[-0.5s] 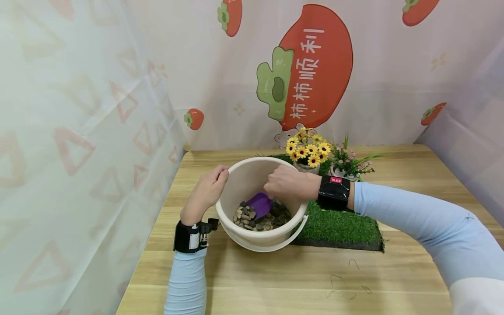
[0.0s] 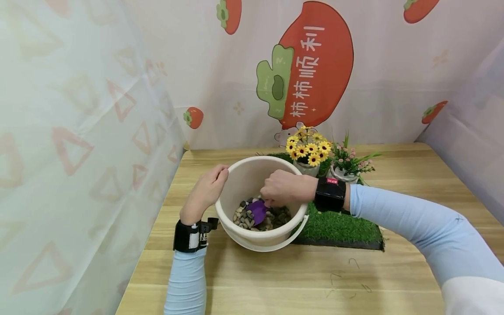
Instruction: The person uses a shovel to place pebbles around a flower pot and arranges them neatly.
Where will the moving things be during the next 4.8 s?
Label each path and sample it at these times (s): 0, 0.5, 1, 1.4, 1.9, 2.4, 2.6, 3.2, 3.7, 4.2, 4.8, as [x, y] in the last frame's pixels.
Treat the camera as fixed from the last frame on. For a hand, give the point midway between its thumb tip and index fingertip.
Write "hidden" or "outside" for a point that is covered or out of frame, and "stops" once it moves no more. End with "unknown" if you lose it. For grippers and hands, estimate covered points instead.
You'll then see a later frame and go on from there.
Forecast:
purple shovel with pink handle: [259, 210] [259, 210] [258, 210] [256, 203] [257, 203] [256, 205] [257, 202] [266, 192] [278, 184] [291, 179] [306, 172]
scoop of pebbles: hidden hidden hidden [240, 210] [239, 209] [237, 212] [238, 209] [245, 198] [255, 187] [269, 180] [282, 171]
right hand: [267, 201] [267, 202] [267, 201] [266, 200] [268, 199] [266, 202] [268, 200] [278, 192] [292, 185] [309, 181] [327, 176]

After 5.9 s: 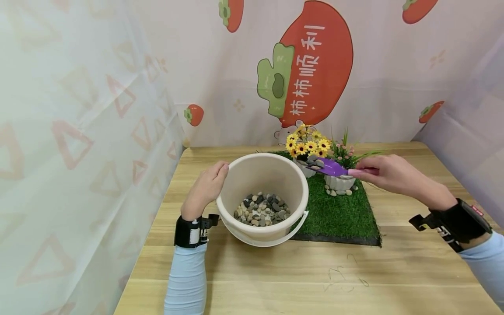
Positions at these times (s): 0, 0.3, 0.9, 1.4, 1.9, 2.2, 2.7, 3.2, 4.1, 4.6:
purple shovel with pink handle: [335, 170] [336, 177] [336, 183] [333, 184] [331, 180] [333, 178] [339, 180] [342, 181] [340, 163] [335, 152]
scoop of pebbles: [316, 163] [318, 171] [319, 177] [318, 180] stops
right hand: [352, 178] [349, 185] [346, 192] [344, 193] [346, 190] [348, 188] [353, 186] [353, 182] [356, 160] [355, 148]

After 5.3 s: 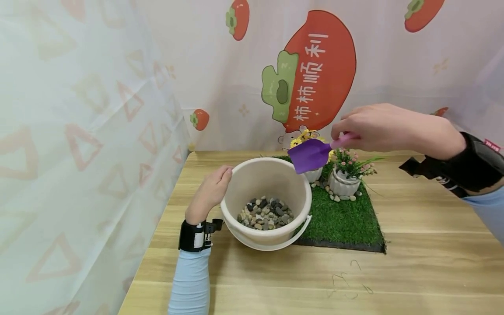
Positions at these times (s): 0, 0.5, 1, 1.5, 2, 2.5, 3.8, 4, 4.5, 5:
purple shovel with pink handle: [317, 153] [299, 169] [288, 183] [282, 196] [281, 200] [281, 206] [266, 213] [264, 216] [261, 210] [262, 194]
scoop of pebbles: hidden hidden hidden hidden hidden hidden hidden hidden [247, 212] [243, 197]
right hand: [340, 148] [316, 162] [301, 175] [291, 184] [289, 190] [288, 194] [271, 210] [274, 214] [271, 207] [272, 197]

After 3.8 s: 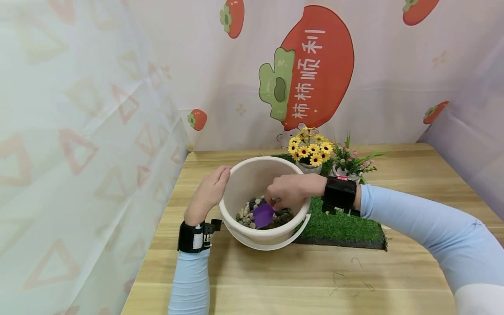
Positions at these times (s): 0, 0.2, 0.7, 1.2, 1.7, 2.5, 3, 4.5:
purple shovel with pink handle: [265, 213] [262, 216] [260, 210] [260, 194] [271, 176] [297, 155] [321, 154] [322, 181]
scoop of pebbles: hidden hidden [245, 212] [241, 198] [251, 179] [277, 154] [302, 153] [311, 180]
right hand: [270, 210] [273, 213] [270, 206] [270, 197] [283, 180] [310, 159] [335, 162] [328, 184]

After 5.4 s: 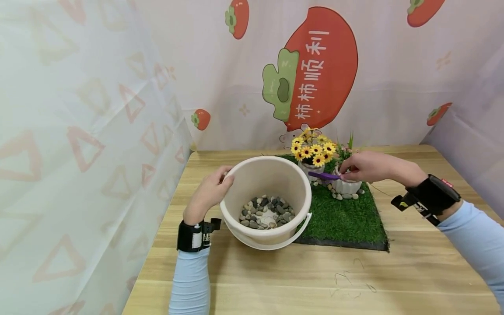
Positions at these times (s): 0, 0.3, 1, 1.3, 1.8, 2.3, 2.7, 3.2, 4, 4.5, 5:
purple shovel with pink handle: [329, 177] [330, 177] [334, 159] [324, 162] [306, 175] [288, 189] [284, 196] [279, 199] [274, 197] [262, 200] [257, 206]
right hand: [339, 180] [344, 177] [350, 160] [341, 164] [318, 175] [298, 184] [290, 188] [286, 191] [275, 196] [271, 201] [267, 206]

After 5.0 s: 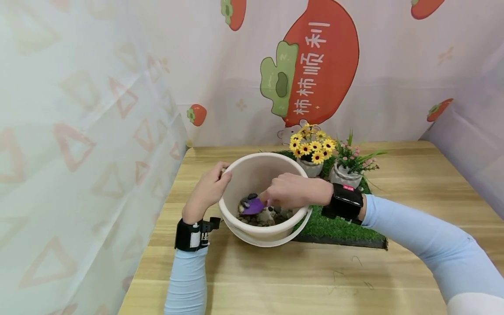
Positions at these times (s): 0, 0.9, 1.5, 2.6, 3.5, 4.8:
purple shovel with pink handle: [256, 206] [254, 206] [255, 186] [292, 153] [314, 155] [312, 180]
scoop of pebbles: [245, 205] [241, 211] [234, 187] [269, 150] [294, 149] hidden
right hand: [265, 206] [265, 204] [267, 190] [310, 160] [328, 163] [320, 184]

